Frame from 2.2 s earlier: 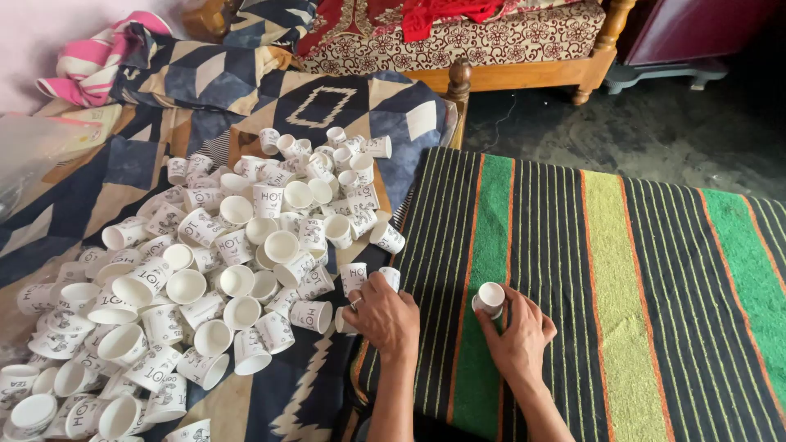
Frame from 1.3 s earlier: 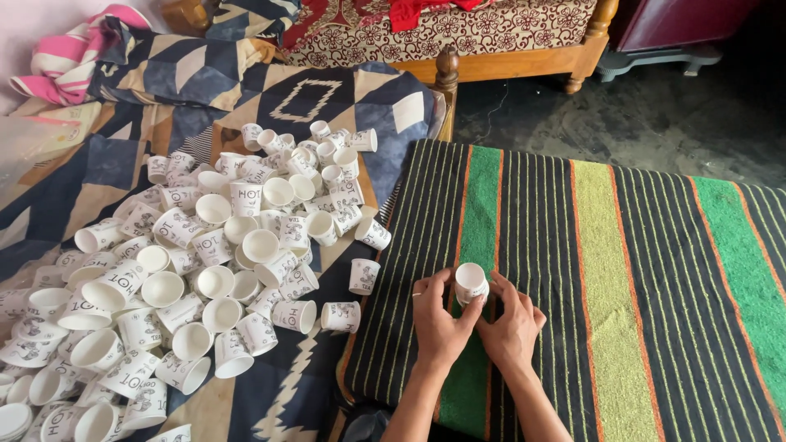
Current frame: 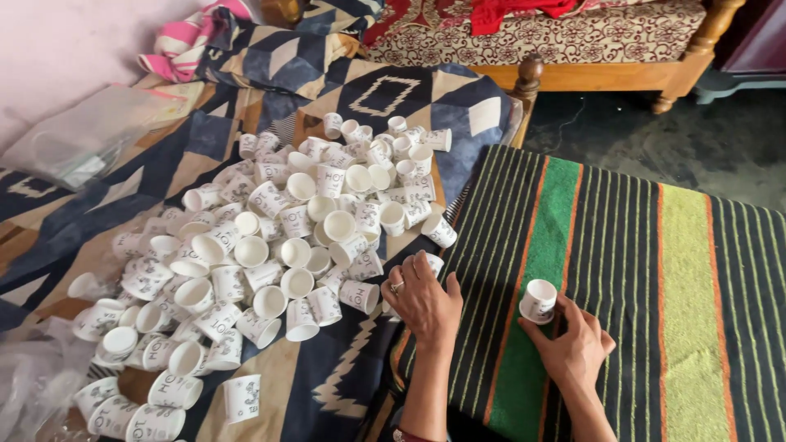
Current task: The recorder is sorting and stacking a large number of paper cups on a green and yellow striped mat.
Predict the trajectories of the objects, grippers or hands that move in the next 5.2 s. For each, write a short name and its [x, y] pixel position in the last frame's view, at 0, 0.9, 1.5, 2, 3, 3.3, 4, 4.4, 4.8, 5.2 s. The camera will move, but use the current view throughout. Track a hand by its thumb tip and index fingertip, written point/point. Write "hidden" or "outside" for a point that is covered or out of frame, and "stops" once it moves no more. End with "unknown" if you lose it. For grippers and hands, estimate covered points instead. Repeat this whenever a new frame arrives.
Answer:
white printed paper cup: [431, 264] [513, 266] [557, 287] [558, 290] hidden hidden hidden hidden hidden hidden
white printed paper cup: [391, 307] [391, 307] [391, 307] [391, 307] [391, 307] [410, 306] [514, 286] [526, 297] [525, 303] hidden
left hand: [451, 275]/[422, 256] [509, 283]/[487, 256] [544, 301]/[538, 269] [552, 307]/[542, 268] [434, 297]/[433, 272] [404, 303]/[402, 297] [526, 299]/[503, 270] [539, 310]/[527, 271] [536, 316]/[530, 281] [535, 308]/[513, 266]
right hand: [523, 326]/[561, 298] [524, 326]/[560, 300] [534, 327]/[563, 301] [537, 327]/[561, 296] [520, 329]/[559, 307] [516, 329]/[556, 307] [516, 327]/[547, 303] stops

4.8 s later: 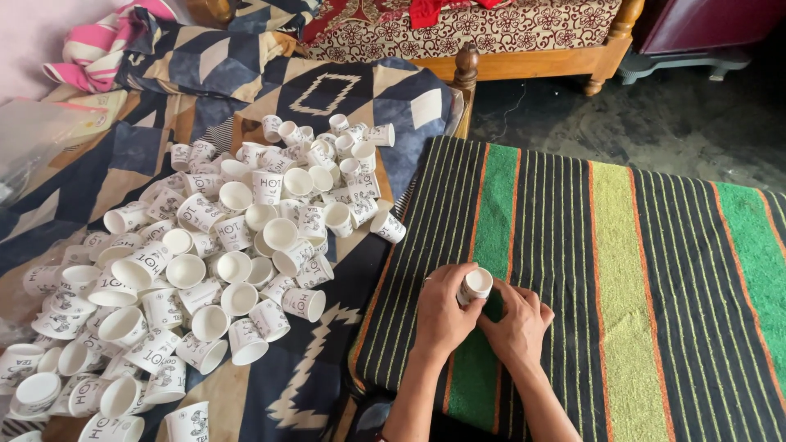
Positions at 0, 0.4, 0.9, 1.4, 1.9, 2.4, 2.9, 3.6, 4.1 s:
white printed paper cup: [388, 226] [388, 226] [388, 226] [377, 212] [469, 257] [486, 275] hidden hidden hidden
white printed paper cup: hidden hidden hidden hidden hidden hidden hidden [376, 187] [407, 242]
left hand: [483, 297]/[473, 264] [481, 290]/[456, 252] [402, 225]/[402, 213] [398, 230]/[399, 222] [476, 271]/[456, 246] [495, 290]/[478, 261] [423, 222]/[405, 195] [373, 196]/[368, 177] [429, 243]/[407, 226]

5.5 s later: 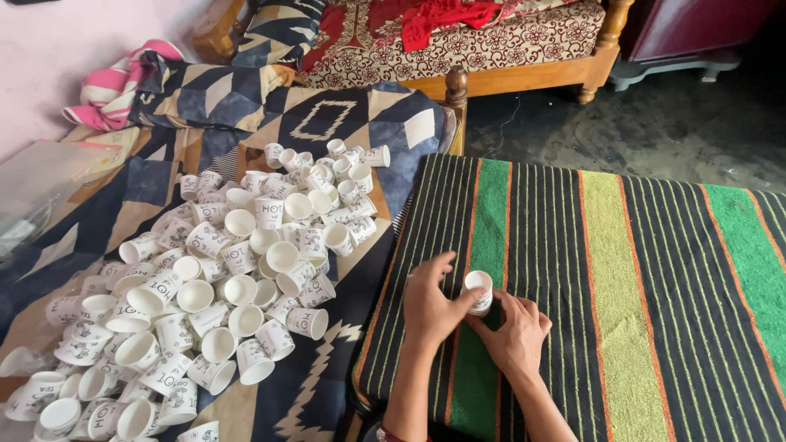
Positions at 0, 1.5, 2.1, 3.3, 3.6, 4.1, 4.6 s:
white printed paper cup: [339, 239] [383, 253] [457, 260] [477, 291] hidden hidden hidden
white printed paper cup: [362, 228] [375, 270] [427, 248] [427, 248] [427, 251] [426, 251] [432, 254]
left hand: [480, 290]/[451, 254] [392, 265]/[366, 259] [462, 275]/[449, 255] [460, 266]/[434, 261] [435, 258]/[406, 246] [435, 251]/[402, 250] [443, 268]/[429, 263]

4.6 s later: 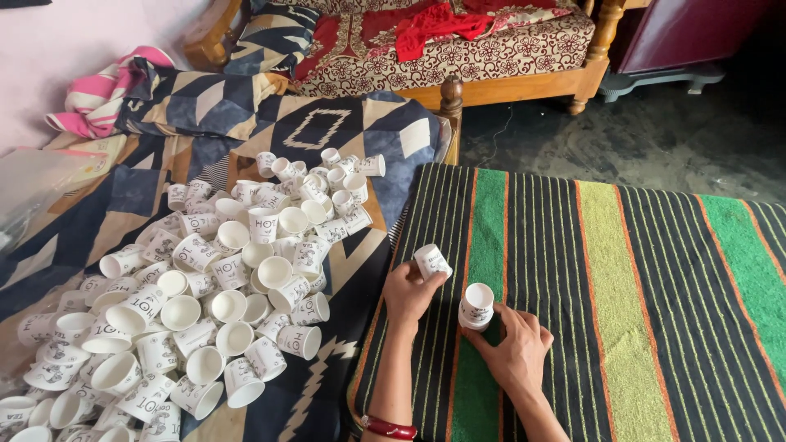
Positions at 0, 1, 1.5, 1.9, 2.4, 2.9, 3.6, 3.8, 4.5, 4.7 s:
stack of white paper cups: [475, 308] [456, 309] [438, 315] [423, 311] [424, 306] [432, 301] [447, 303] stops
white printed paper cup: [431, 263] [450, 297] hidden hidden hidden hidden hidden hidden hidden hidden
white printed paper cup: [357, 220] [357, 220] [357, 220] [357, 220] [354, 228] [401, 208] [452, 274] [445, 282] [440, 296] [439, 295]
left hand: [442, 277]/[428, 272] [465, 308]/[440, 290] [445, 319]/[420, 300] [425, 314]/[398, 299] [421, 316]/[405, 299] [427, 320]/[406, 296] [435, 323]/[421, 295] stops
right hand: [466, 336]/[496, 307] [473, 337]/[474, 299] [458, 270]/[458, 249] [380, 236]/[369, 211] [358, 242]/[344, 218] [397, 231]/[412, 200] [446, 297]/[461, 262] [441, 307]/[456, 269] [440, 319]/[451, 280] [437, 322]/[450, 283]

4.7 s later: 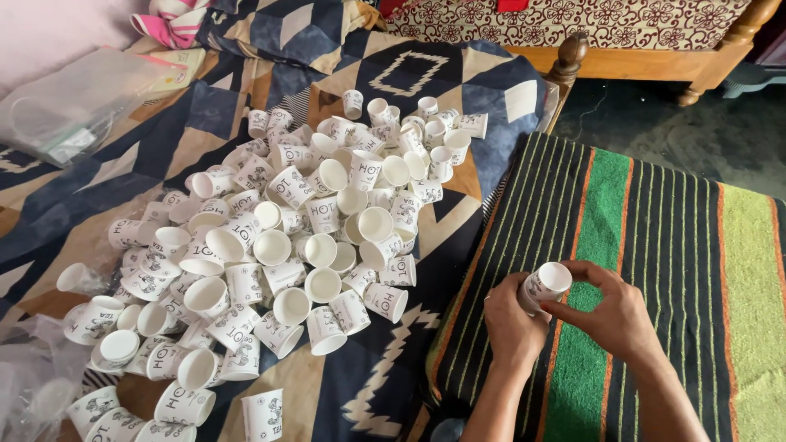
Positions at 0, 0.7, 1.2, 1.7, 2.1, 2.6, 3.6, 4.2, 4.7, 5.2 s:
white printed paper cup: [427, 192] [427, 192] [418, 213] [475, 220] [572, 265] [569, 275] [551, 273] [550, 276] hidden hidden
left hand: [548, 307]/[529, 278] [551, 294]/[538, 296] [551, 289]/[535, 291] [547, 310]/[526, 276] [548, 310]/[526, 279] [550, 309]/[531, 279] [552, 308]/[531, 276] [545, 301]/[528, 273] [548, 307]/[527, 279] [548, 309]/[527, 278]
right hand: [545, 310]/[563, 271] [408, 200]/[422, 178] [404, 236]/[429, 208] [466, 243]/[491, 190] [562, 291]/[592, 242] [564, 298]/[589, 254] [546, 295]/[573, 246] [540, 300]/[567, 253] [411, 299]/[404, 262] [406, 288]/[413, 262]

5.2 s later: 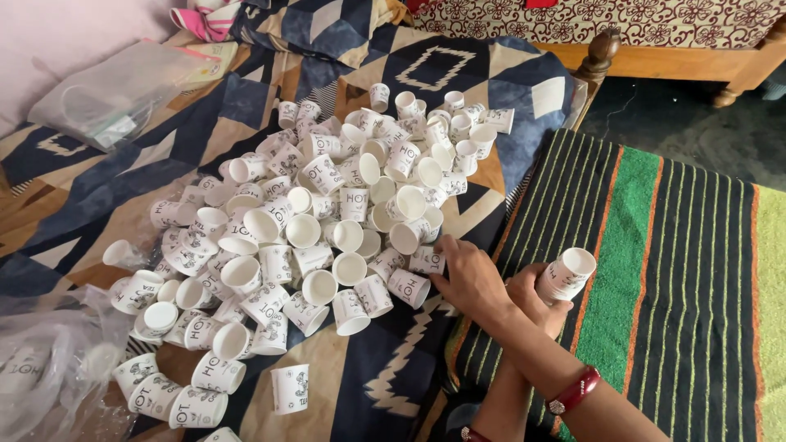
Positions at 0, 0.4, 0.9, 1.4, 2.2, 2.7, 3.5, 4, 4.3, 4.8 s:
white printed paper cup: [427, 260] [441, 265] [453, 270] [464, 267] [594, 254] [579, 265] hidden hidden hidden hidden
white printed paper cup: hidden [422, 257] [422, 257] [422, 257] [422, 257] [422, 257] [422, 257] [421, 256] [425, 260] [464, 250]
left hand: [570, 303]/[550, 272] [570, 302]/[548, 269] [572, 300]/[546, 266] [565, 302]/[543, 272] [576, 300]/[556, 270] [572, 297]/[550, 267] [571, 288]/[557, 273] [568, 296]/[548, 265] [572, 295]/[549, 261] [566, 297]/[532, 268]
right hand: [431, 277]/[439, 252] [445, 284]/[450, 247] [458, 288]/[460, 252] [472, 287]/[474, 255] [581, 280]/[613, 252] [571, 287]/[599, 258] [520, 269]/[536, 251] [417, 253]/[449, 252] [417, 262]/[443, 261] [459, 263]/[479, 225]

